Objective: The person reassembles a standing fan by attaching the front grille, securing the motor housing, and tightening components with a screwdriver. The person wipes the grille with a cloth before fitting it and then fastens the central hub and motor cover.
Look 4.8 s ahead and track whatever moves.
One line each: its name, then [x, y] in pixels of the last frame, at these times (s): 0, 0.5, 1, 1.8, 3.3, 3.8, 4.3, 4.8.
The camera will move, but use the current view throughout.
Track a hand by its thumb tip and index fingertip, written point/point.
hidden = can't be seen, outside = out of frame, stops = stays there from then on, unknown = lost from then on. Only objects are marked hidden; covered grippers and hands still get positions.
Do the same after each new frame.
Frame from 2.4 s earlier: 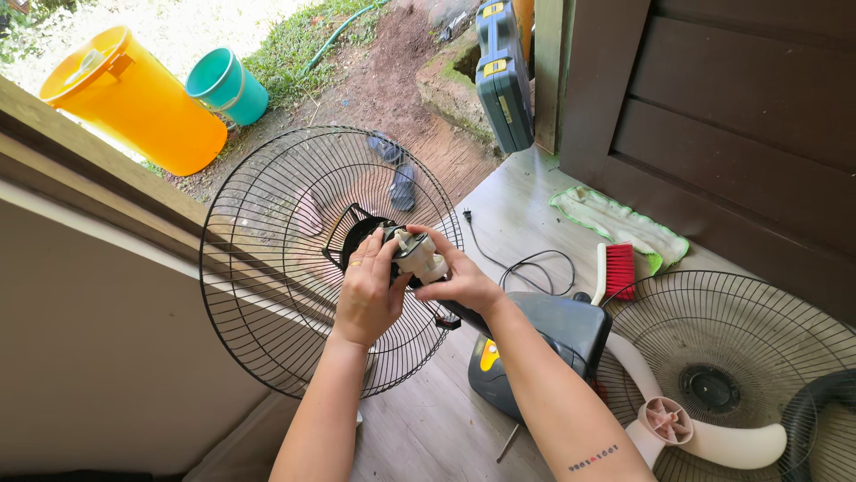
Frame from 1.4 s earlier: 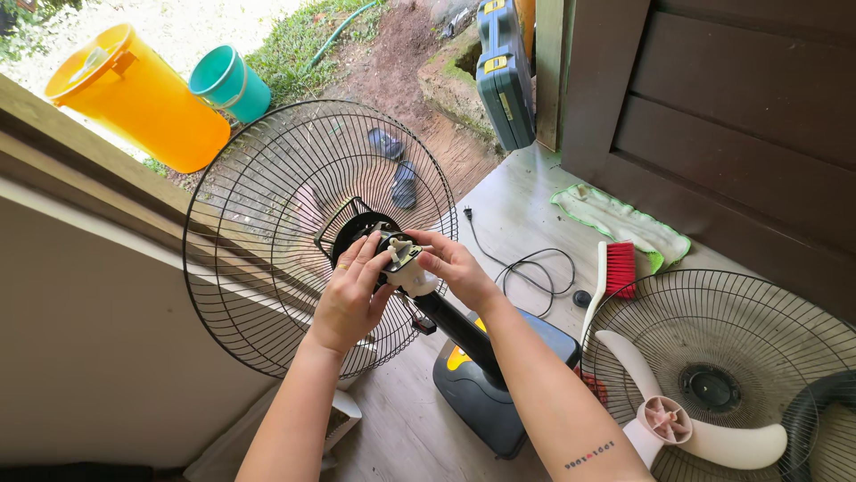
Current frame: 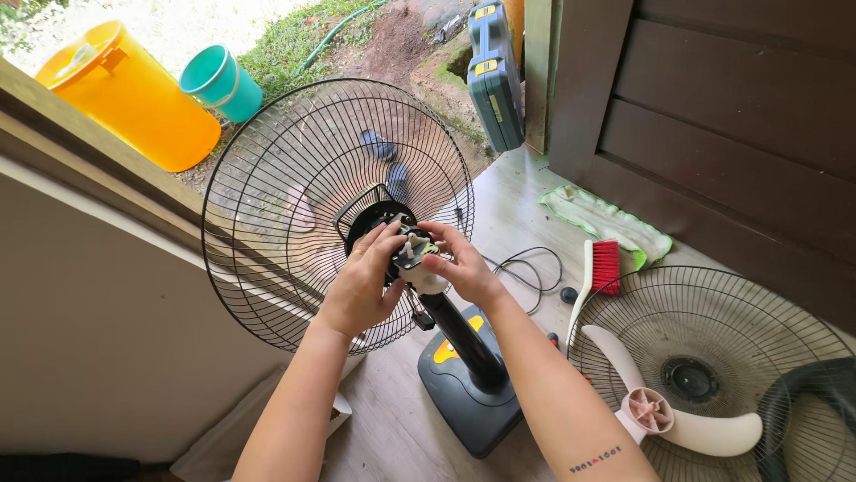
black standing fan with rear grille: [399, 249] [393, 251] [394, 250] [396, 242] [397, 235] [394, 229] [402, 239] [402, 229]
left hand: [403, 281]/[403, 234] [401, 287]/[395, 234] [392, 280]/[400, 243] [397, 268]/[402, 231] [393, 269]/[398, 226] [395, 260]/[398, 218] [398, 276]/[400, 232] [401, 268]/[405, 221]
right hand: [426, 262]/[421, 228] [421, 262]/[418, 229] [423, 266]/[417, 230] [589, 294]/[585, 290] [542, 289]/[544, 293] [541, 287]/[545, 281] [545, 236]/[547, 223] [547, 248]/[545, 251]

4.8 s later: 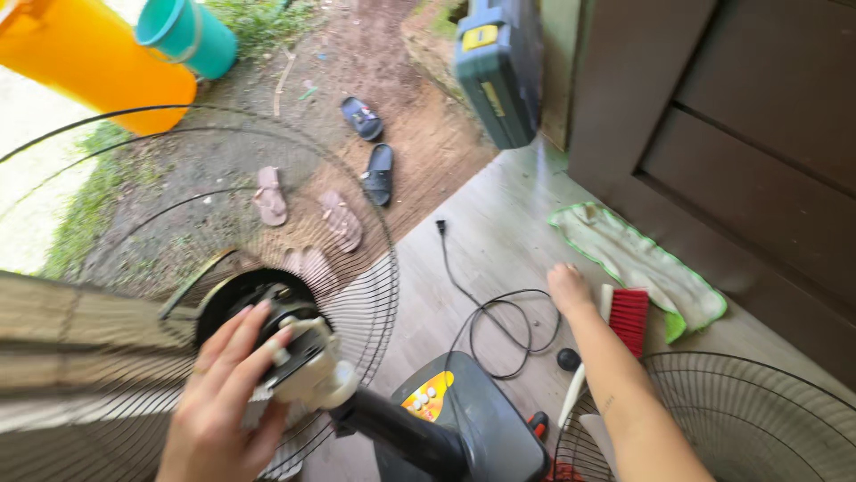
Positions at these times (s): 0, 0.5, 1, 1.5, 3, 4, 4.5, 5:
black standing fan with rear grille: [284, 335] [268, 341] [257, 362] [271, 375] [266, 422] [326, 361] [332, 359] [312, 334]
small metal screw: hidden hidden hidden [395, 375] [345, 357] hidden hidden hidden
left hand: [280, 395]/[282, 331] [278, 388]/[274, 332] [282, 412]/[275, 356] [302, 418]/[292, 366] [260, 468]/[271, 421] [305, 481]/[304, 464] [296, 474]/[299, 463] [280, 453]/[280, 441]
right hand: [555, 275]/[553, 276] [568, 315]/[567, 319] [481, 278]/[481, 272] [411, 368]/[412, 345] [357, 355]/[351, 342] [393, 356]/[389, 349] [385, 369]/[384, 366] [379, 334]/[371, 324]

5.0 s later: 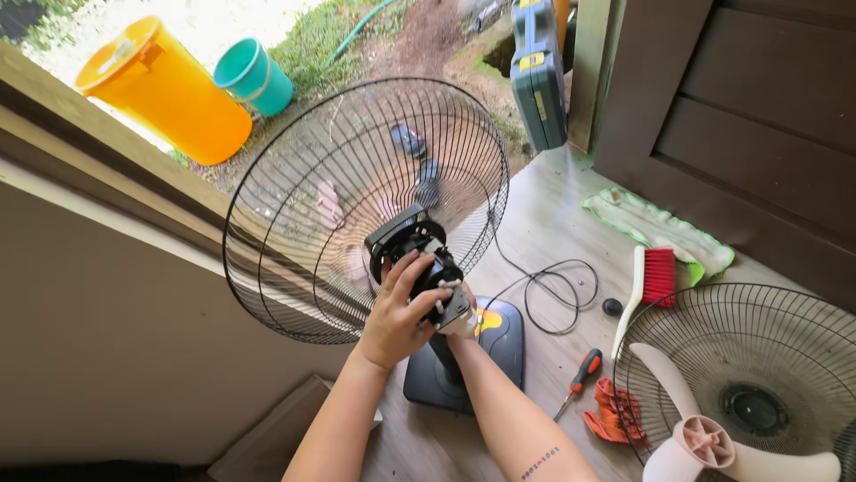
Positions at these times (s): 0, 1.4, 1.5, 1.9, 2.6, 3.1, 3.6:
black standing fan with rear grille: [423, 265] [445, 280] [449, 272] [448, 267] [444, 274] stops
small metal screw: hidden [512, 263] [518, 259] [487, 272] [481, 286] [475, 294] [473, 296]
left hand: [435, 314]/[446, 291] [462, 346]/[447, 315] [464, 340]/[446, 310] [455, 333]/[439, 317] [437, 334]/[420, 305] [420, 332]/[409, 305] [459, 331]/[412, 311]
right hand: [454, 285]/[447, 277] [530, 266]/[517, 262] [530, 267]/[519, 261] [508, 275]/[495, 271] [488, 290]/[484, 283] [482, 301]/[476, 289] [476, 299]/[475, 291]

